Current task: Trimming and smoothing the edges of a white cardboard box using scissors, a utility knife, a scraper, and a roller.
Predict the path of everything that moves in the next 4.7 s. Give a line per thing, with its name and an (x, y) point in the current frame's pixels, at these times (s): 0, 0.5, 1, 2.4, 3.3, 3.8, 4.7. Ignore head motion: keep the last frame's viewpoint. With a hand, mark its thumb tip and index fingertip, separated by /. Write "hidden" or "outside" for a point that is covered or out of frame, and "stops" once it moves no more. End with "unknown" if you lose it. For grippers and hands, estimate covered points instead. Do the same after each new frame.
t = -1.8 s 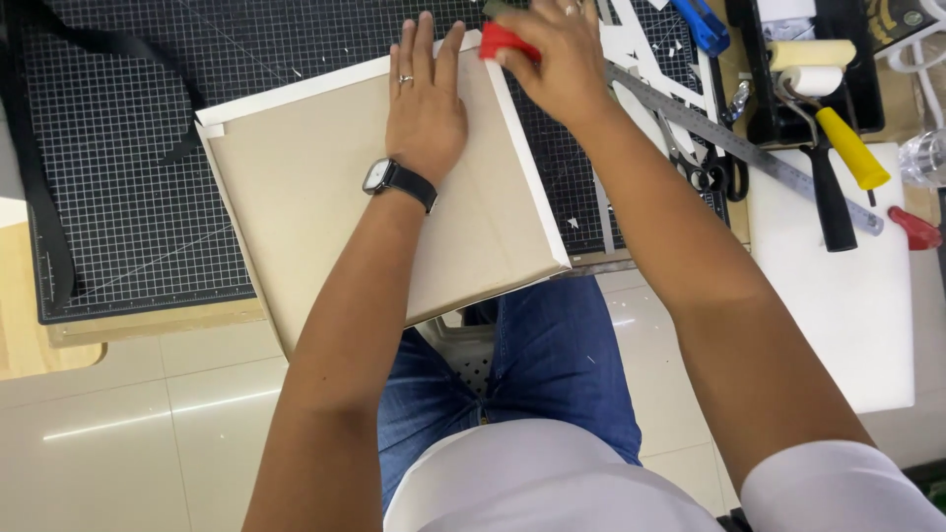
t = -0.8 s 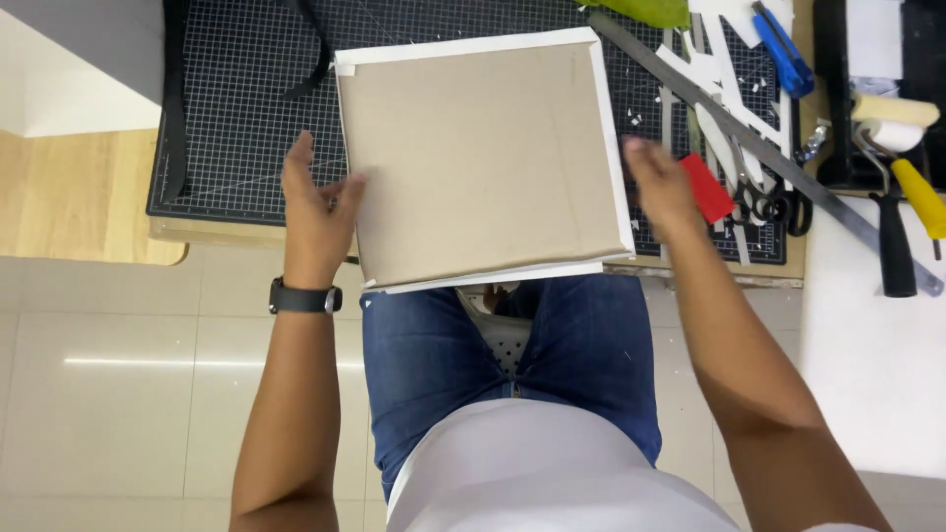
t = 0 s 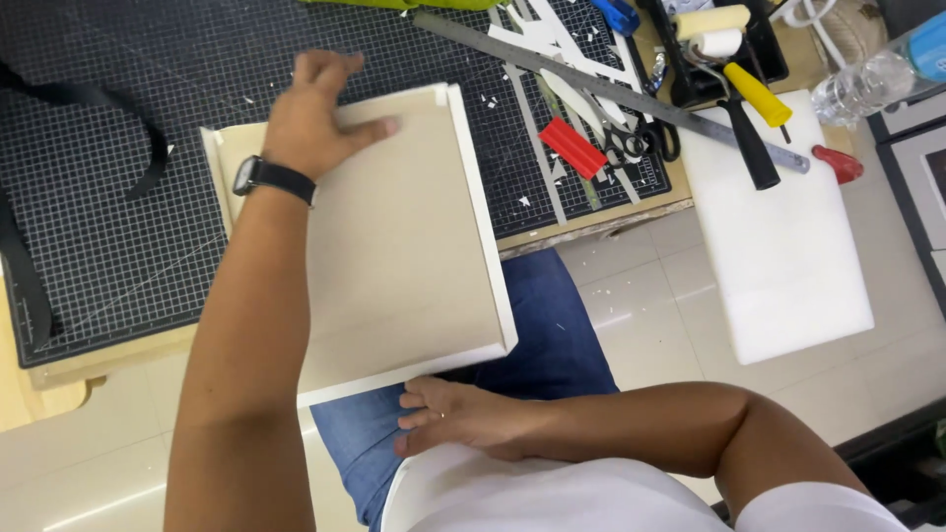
shallow white-edged cardboard box: (370, 248) (382, 245) (376, 245) (282, 282) (278, 277) (268, 283) (266, 281)
small black-handled scissors: (616, 139) (616, 139) (610, 136) (608, 175) (521, 220) (519, 221) (515, 208)
left hand: (394, 125)/(359, 58) (446, 125)/(428, 87) (488, 221)/(497, 189) (432, 222)/(432, 206) (455, 179)/(455, 179) (452, 218)/(455, 172) (465, 226)/(455, 164)
right hand: (397, 446)/(409, 384) (532, 272)/(525, 272) (606, 149)/(613, 131) (594, 195)/(610, 188) (538, 249)/(550, 242) (528, 253)/(544, 246) (517, 233)/(535, 235)

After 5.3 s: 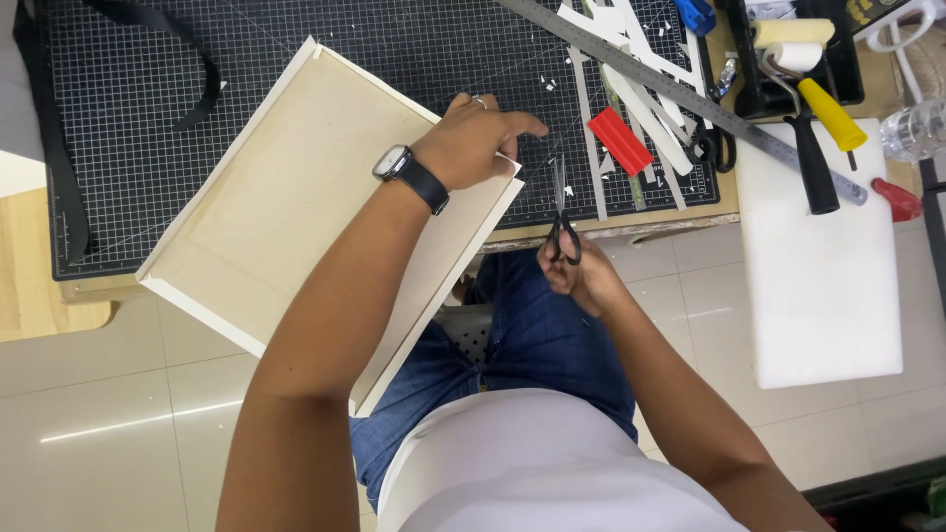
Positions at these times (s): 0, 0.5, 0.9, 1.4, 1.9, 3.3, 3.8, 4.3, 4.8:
shallow white-edged cardboard box: (328, 222) (332, 216) (332, 216) (330, 220) (331, 219) (325, 248) (306, 263) stops
small black-handled scissors: (562, 219) (589, 238) (646, 229) (531, 222) (513, 203) (529, 225) (501, 230) (497, 233) (495, 236)
left hand: (507, 168)/(545, 134) (588, 167)/(615, 125) (598, 223)/(661, 138) (503, 202)/(529, 115) (504, 197)/(525, 118) (451, 275)/(449, 260) (419, 292)/(417, 280) (421, 296)/(419, 287) (422, 300)/(420, 293)
right hand: (563, 235)/(552, 255) (609, 257)/(577, 275) (649, 251)/(617, 262) (515, 254)/(535, 248) (498, 231)/(521, 226) (531, 256)/(555, 232) (512, 255)/(530, 220) stops

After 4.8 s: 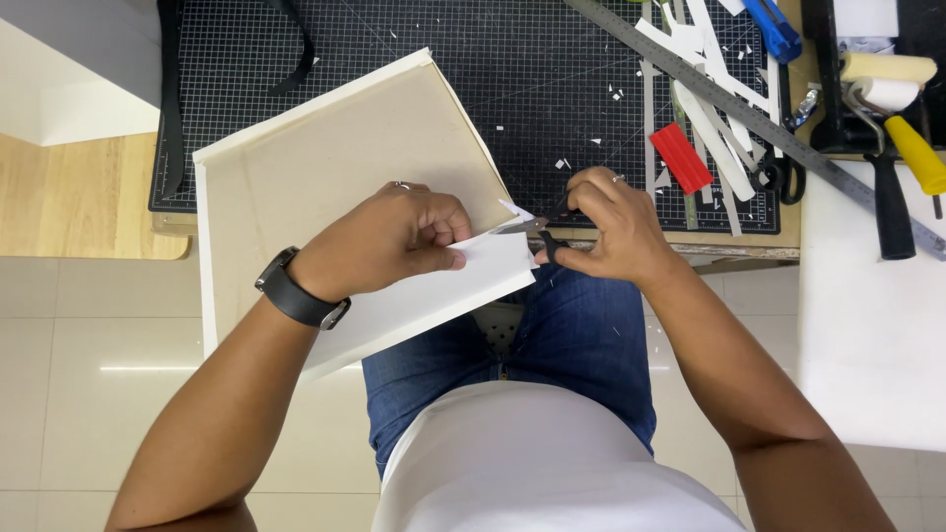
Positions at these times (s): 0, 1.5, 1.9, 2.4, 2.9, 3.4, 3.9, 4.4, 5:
shallow white-edged cardboard box: (362, 211) (376, 236) (377, 238) (371, 232) (364, 235) (363, 234) (365, 234) (357, 227) (400, 175)
small black-handled scissors: (540, 223) (487, 117) (500, 115) (510, 112) (492, 136) (476, 122) (476, 120) (506, 114) (540, 217)
left hand: (461, 262)/(460, 255) (452, 98)/(452, 97) (459, 100)/(482, 101) (454, 41)/(435, 24) (457, 115)/(435, 52) (461, 121)/(420, 49) (462, 119)/(418, 48) (432, 109)/(398, 51) (333, 83)/(259, 28)
right hand: (550, 251)/(572, 214) (476, 155)/(515, 134) (484, 152)/(517, 131) (493, 143)/(519, 134) (487, 164)/(511, 161) (482, 158)/(503, 139) (482, 155)/(506, 133) (490, 137)/(506, 146) (515, 248)/(520, 202)

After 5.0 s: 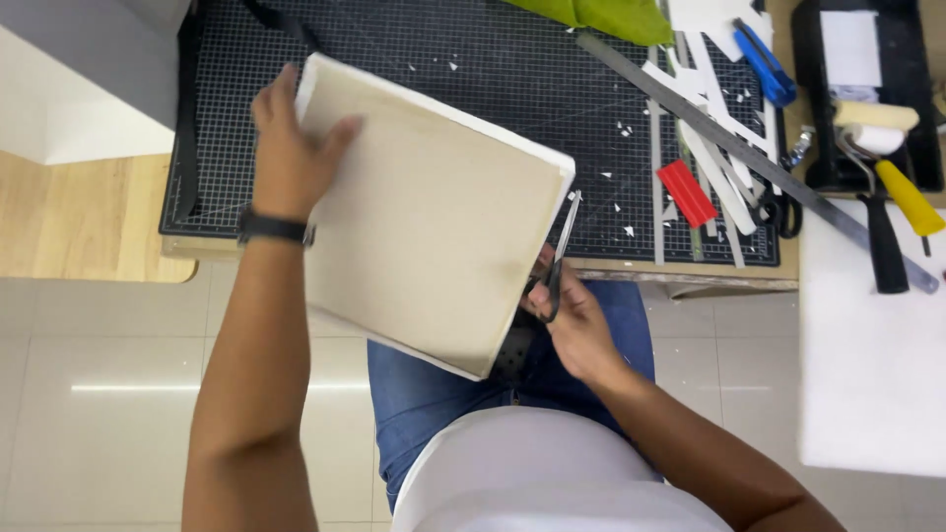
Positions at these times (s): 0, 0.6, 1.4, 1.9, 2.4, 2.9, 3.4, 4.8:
shallow white-edged cardboard box: (421, 214) (453, 156) (453, 158) (450, 160) (454, 156) (462, 157) (457, 168) (456, 165)
small black-handled scissors: (559, 259) (524, 297) (632, 259) (634, 264) (623, 256) (677, 228) (642, 258) (586, 289)
left hand: (359, 125)/(288, 72) (532, 74)/(527, 11) (568, 283)/(575, 230) (560, 257)/(561, 251) (572, 236)/(565, 238) (567, 346)/(558, 352) (561, 263)/(567, 259) (553, 265)/(562, 256)
right hand: (535, 289)/(538, 243) (506, 329)/(500, 287) (665, 286)/(667, 261) (672, 284)/(670, 270) (647, 276)/(649, 261) (677, 264)/(688, 255) (613, 276)/(618, 279) (579, 313)/(602, 298)

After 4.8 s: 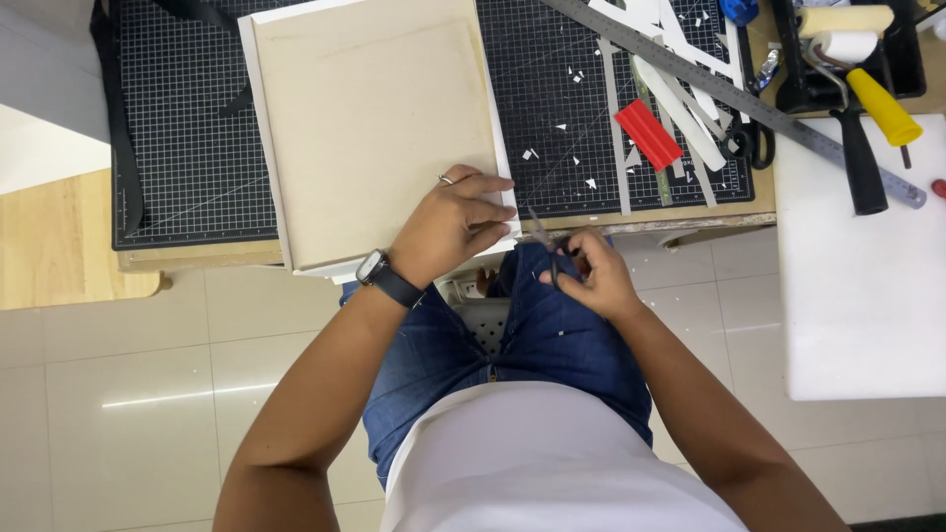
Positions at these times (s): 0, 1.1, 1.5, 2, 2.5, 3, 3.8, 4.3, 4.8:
shallow white-edged cardboard box: (381, 133) (382, 139) (379, 136) (393, 134) (390, 174) (439, 218) (452, 204) (459, 191) (452, 186)
small black-handled scissors: (551, 248) (533, 240) (695, 162) (695, 172) stops
thin brown paintbrush: hidden hidden hidden hidden hidden hidden (920, 153) outside outside
left hand: (506, 227)/(513, 217) (497, 235)/(509, 213) (450, 207)/(469, 179) (366, 36)/outside (288, 122)/(249, 152) (419, 373)/(423, 363) (585, 156)/(575, 105) (607, 147)/(589, 103) (619, 155)/(596, 93)
right hand: (548, 274)/(570, 255) (537, 257)/(552, 246) (686, 184)/(702, 185) (529, 280)/(520, 277) (489, 228)/(497, 194) (485, 131)/(473, 92) (898, 156)/(925, 148) outside outside

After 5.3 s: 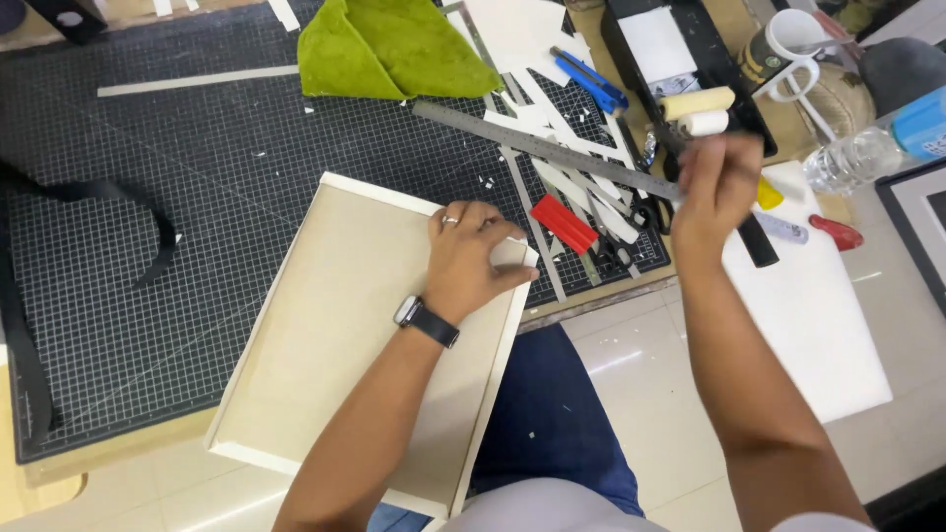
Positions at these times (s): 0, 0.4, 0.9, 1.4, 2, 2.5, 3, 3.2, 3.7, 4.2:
thin brown paintbrush: (695, 163) (604, 311) (603, 312) (637, 307) (593, 286) (408, 243) (356, 234) (351, 234) (356, 218) (374, 161)
left hand: (532, 272)/(520, 239) (538, 274)/(527, 241) (536, 274)/(521, 240) (529, 276)/(520, 251) (411, 233)/(419, 210) (295, 206)/(306, 181) (309, 195)/(318, 176) (322, 192)/(322, 177) (314, 199)/(309, 172) (306, 200)/(312, 184)
right hand: (721, 140)/(703, 149) (603, 308)/(584, 299) (602, 308)/(585, 300) (645, 305)/(625, 297) (606, 290)/(586, 276) (406, 241)/(394, 237) (350, 240)/(344, 228) (343, 240)/(332, 229) (354, 232)/(342, 215) (370, 185)/(360, 159)

